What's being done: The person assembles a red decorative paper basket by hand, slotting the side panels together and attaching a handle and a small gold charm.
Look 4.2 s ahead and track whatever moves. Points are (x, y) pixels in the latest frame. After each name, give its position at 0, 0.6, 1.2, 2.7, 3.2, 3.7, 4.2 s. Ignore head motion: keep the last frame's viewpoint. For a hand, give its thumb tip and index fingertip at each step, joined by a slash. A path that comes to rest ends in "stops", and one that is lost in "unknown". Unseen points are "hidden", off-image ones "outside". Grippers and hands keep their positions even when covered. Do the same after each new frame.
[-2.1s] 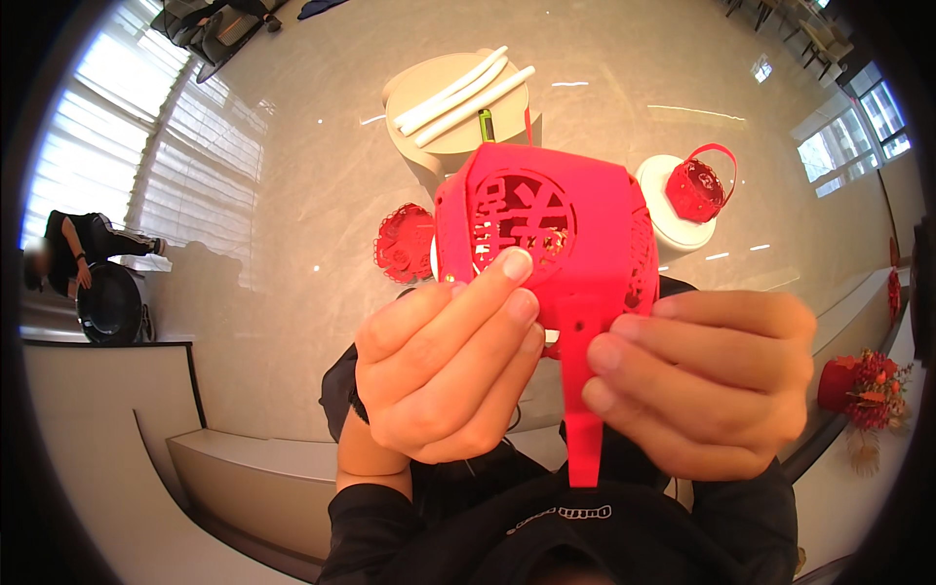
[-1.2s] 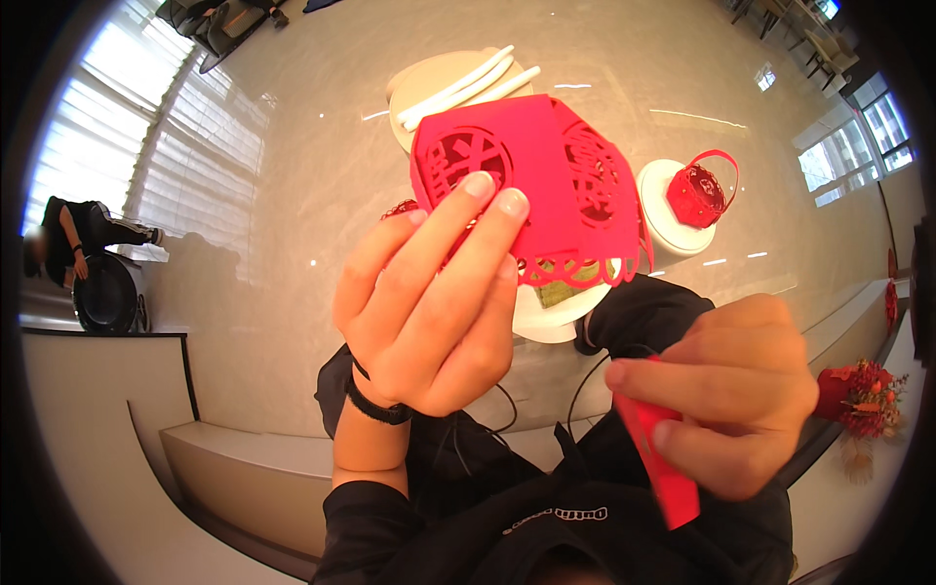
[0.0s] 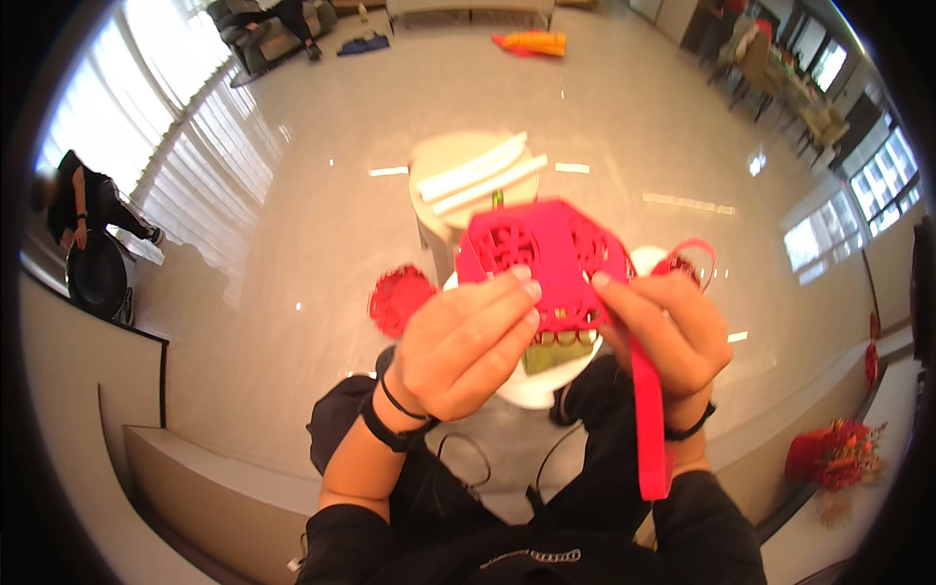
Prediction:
red cut-out paper basket: (544, 263) (546, 255) (568, 336) (555, 352) (534, 360) (526, 278) (513, 265)
red handle strap: (651, 431) (665, 420) (717, 368) (680, 386) (632, 418) (553, 433) (640, 410)
left hand: (518, 332)/(528, 307) (547, 318)/(556, 303) (560, 329)/(570, 275) (544, 314)/(551, 290) (534, 303)/(537, 267) (503, 317)/(530, 296) (501, 310)/(511, 281)
right hand: (602, 314)/(608, 273) (605, 277)/(600, 249) (584, 270)/(590, 257) (579, 291)/(570, 280) (573, 329)/(563, 299) (585, 319)/(581, 290) (593, 326)/(622, 285)

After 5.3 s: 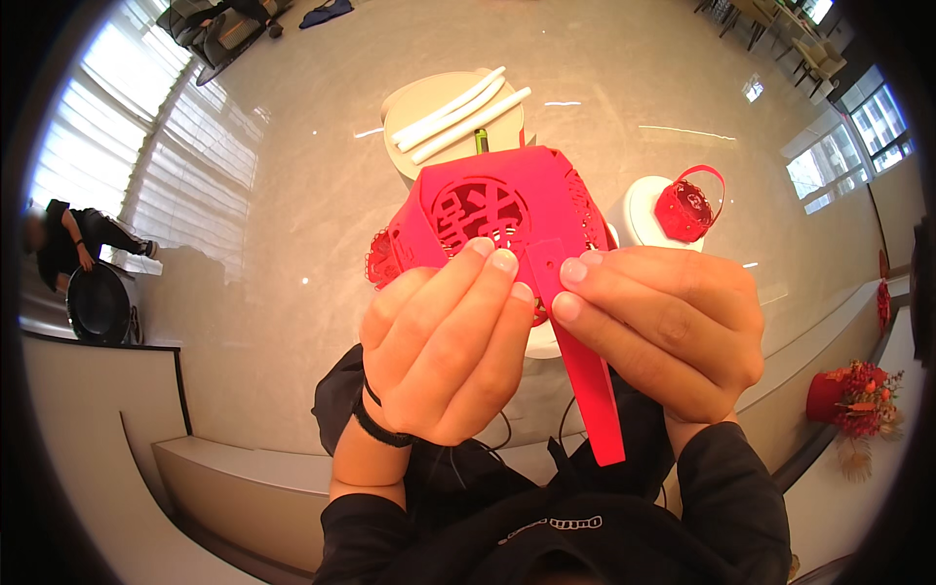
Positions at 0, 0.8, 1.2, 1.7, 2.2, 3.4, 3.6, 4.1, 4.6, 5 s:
red cut-out paper basket: (500, 219) (496, 219) (409, 196) (329, 202) (332, 209) (420, 290) (471, 330) (497, 387) stops
red handle strap: (597, 402) (574, 422) (421, 319) (328, 263) (330, 269) (319, 353) (276, 347) (309, 357) (346, 372) (370, 351)
round red and gold charm: hidden hidden hidden hidden hidden (522, 183) (522, 166) (531, 263) (538, 265) (555, 280)
left hand: (508, 298)/(515, 285) (505, 297)/(521, 279) (337, 200)/(342, 171) (266, 183)/(253, 167) (263, 184)/(254, 169) (367, 220)/(355, 200) (451, 247)/(449, 222) (512, 316)/(510, 276) (510, 311)/(517, 279) (524, 320)/(533, 300)
right hand: (587, 317)/(573, 297) (576, 322)/(582, 325) (622, 177)/(604, 132) (564, 232)/(552, 216) (568, 252)/(543, 209) (530, 177)/(523, 161) (539, 169)/(544, 147) (547, 268)/(512, 221) (556, 272)/(520, 227) (568, 283)/(545, 245)

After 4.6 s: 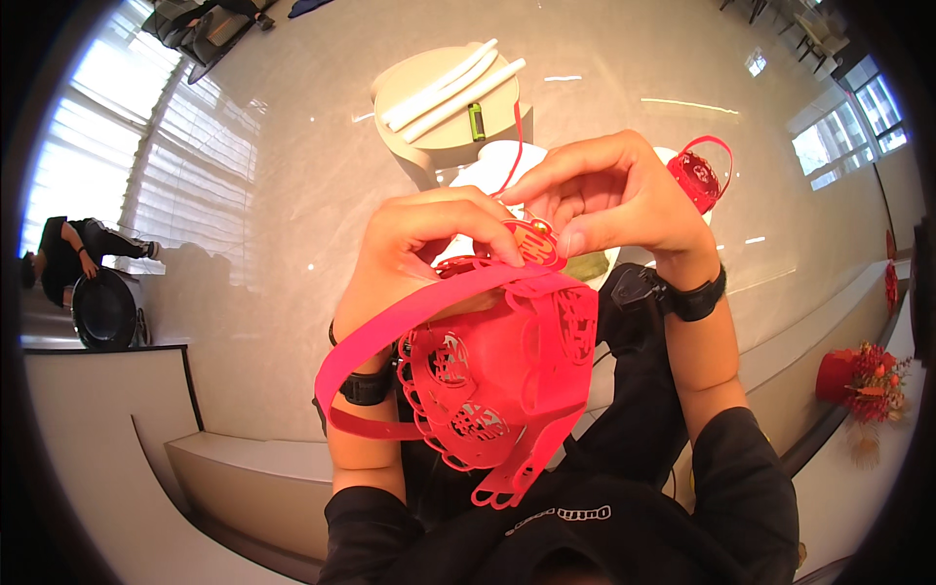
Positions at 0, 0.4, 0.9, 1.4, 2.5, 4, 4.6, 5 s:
red cut-out paper basket: (494, 373) (497, 375) (511, 487) (506, 501) (535, 340) (547, 332) (533, 314) (529, 328)
red handle strap: (333, 366) (361, 341) (354, 425) (346, 448) (484, 379) (522, 423) (499, 403) (500, 413)
round red and gold charm: (532, 243) (554, 258) (562, 399) (567, 427) (517, 247) (594, 294) (565, 273) (553, 251)
left hand: (505, 294)/(511, 259) (521, 302)/(529, 281) (528, 428)/(538, 413) (532, 445)/(534, 430) (512, 286)/(510, 261) (520, 308)/(535, 284) (493, 281)/(505, 250) (491, 286)/(506, 255)
right hand: (552, 251)/(511, 202) (567, 262)/(541, 221) (583, 370)/(577, 362) (573, 401)/(575, 379) (516, 232)/(506, 210) (584, 271)/(571, 256) (575, 299)/(543, 233) (571, 265)/(548, 233)

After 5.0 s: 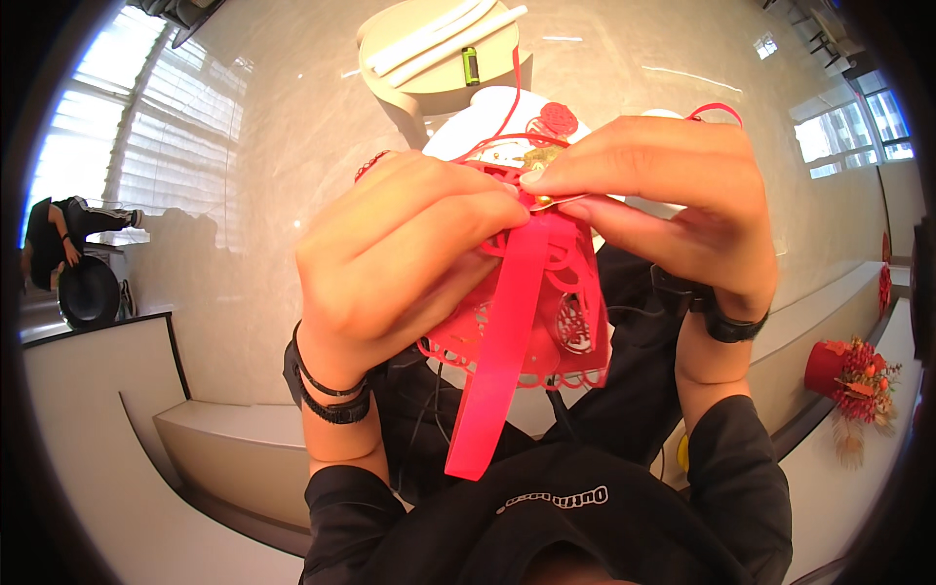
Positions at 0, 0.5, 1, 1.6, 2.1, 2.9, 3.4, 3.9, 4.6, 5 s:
red cut-out paper basket: (526, 292) (527, 308) (530, 340) (535, 285) (545, 281) (519, 262) (543, 272) (550, 289) (551, 280) (566, 248)
red handle strap: (488, 395) (493, 407) (477, 421) (564, 299) (577, 302) (576, 342) (434, 354) (428, 388) (563, 337) (751, 205)
round red and gold charm: (559, 200) (573, 217) hidden hidden hidden hidden (575, 192) (575, 201) hidden hidden
left hand: (482, 239)/(502, 201) (486, 261)/(513, 215) (486, 256)/(504, 222) (514, 201)/(500, 178) (505, 197)/(495, 173) (481, 197)/(497, 169) (492, 208)/(485, 172) (520, 237)/(510, 196) (506, 214)/(502, 182) (417, 130)/(448, 88)
right hand: (579, 218)/(555, 177) (585, 208)/(571, 188) (586, 232)/(562, 205) (548, 228)/(538, 172) (551, 198)/(535, 166) (557, 219)/(530, 144) (595, 242)/(559, 146) (612, 252)/(546, 128) (560, 212)/(536, 175) (574, 139)/(549, 115)

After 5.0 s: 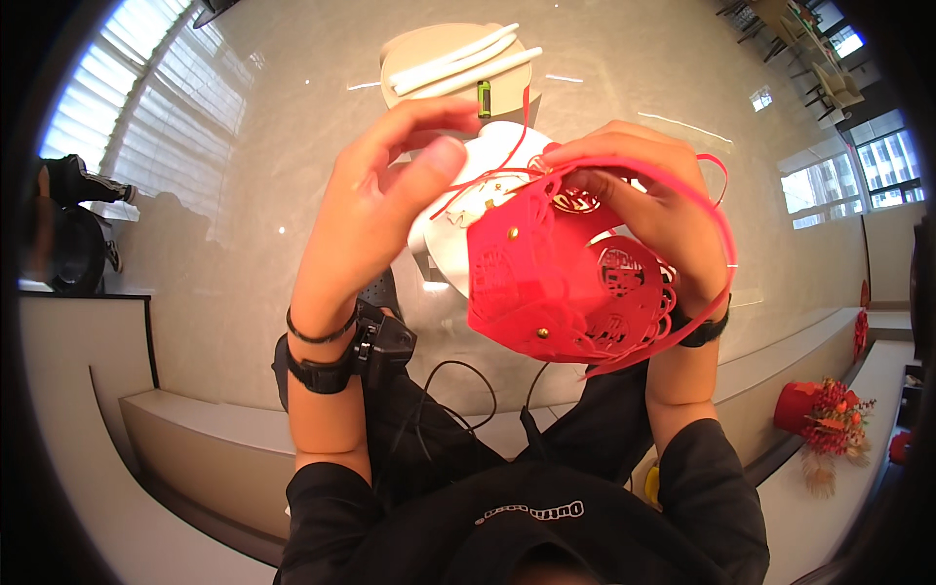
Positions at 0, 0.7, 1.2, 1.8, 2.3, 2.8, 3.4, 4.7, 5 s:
red cut-out paper basket: (563, 271) (543, 243) (540, 223) (379, 93) (412, 109) (428, 129) (456, 136) (555, 239) (537, 197)
red handle strap: (724, 241) (675, 242) (641, 206) outside outside (495, 25) (528, 40) (502, 137) (429, 84)
left hand: (461, 151)/(478, 119) (434, 152)/(511, 157) (420, 168)/(518, 165) (427, 129)/(283, 91) (318, 102)/(387, 72) (362, 107)/(439, 96) (363, 106)/(436, 89) (413, 154)/(462, 160) (464, 188)/(475, 140)
right hand: (579, 178)/(561, 155) (557, 160)/(563, 136) (572, 140)/(563, 118) (631, 93)/(612, 76) (563, 129)/(541, 91) (534, 146)/(522, 121) (560, 155)/(545, 127) (632, 185)/(643, 178) (642, 125)/(656, 105)

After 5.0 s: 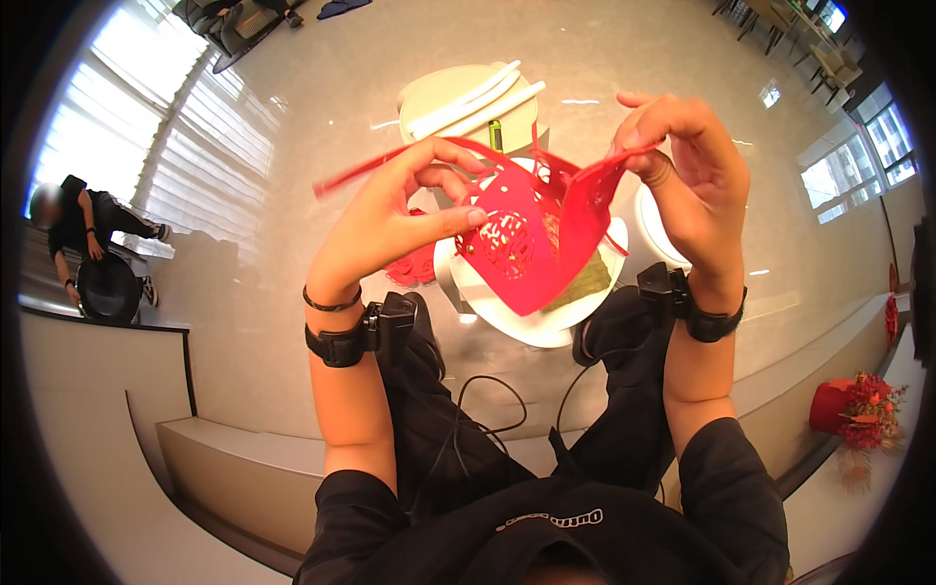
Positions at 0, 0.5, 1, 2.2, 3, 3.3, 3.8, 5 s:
red cut-out paper basket: (534, 231) (525, 215) (522, 207) (523, 224) (534, 234) (535, 235) (541, 218) (541, 221)
red handle strap: (431, 142) (490, 56) (462, 67) (441, 88) (501, 94) (497, 97) (528, 73) (505, 82)
left hand: (473, 228)/(480, 184) (494, 197)/(496, 178) (494, 180)/(488, 167) (531, 260)/(525, 200) (509, 215)/(535, 186) (502, 215)/(538, 195) (507, 197)/(519, 188) (508, 201)/(530, 192)
right hand: (617, 155)/(624, 135) (548, 183)/(554, 166) (548, 179)/(558, 153) (552, 204)/(562, 178) (542, 189)/(548, 165) (541, 185)/(546, 171) (553, 173)/(552, 156) (551, 173)/(550, 158)

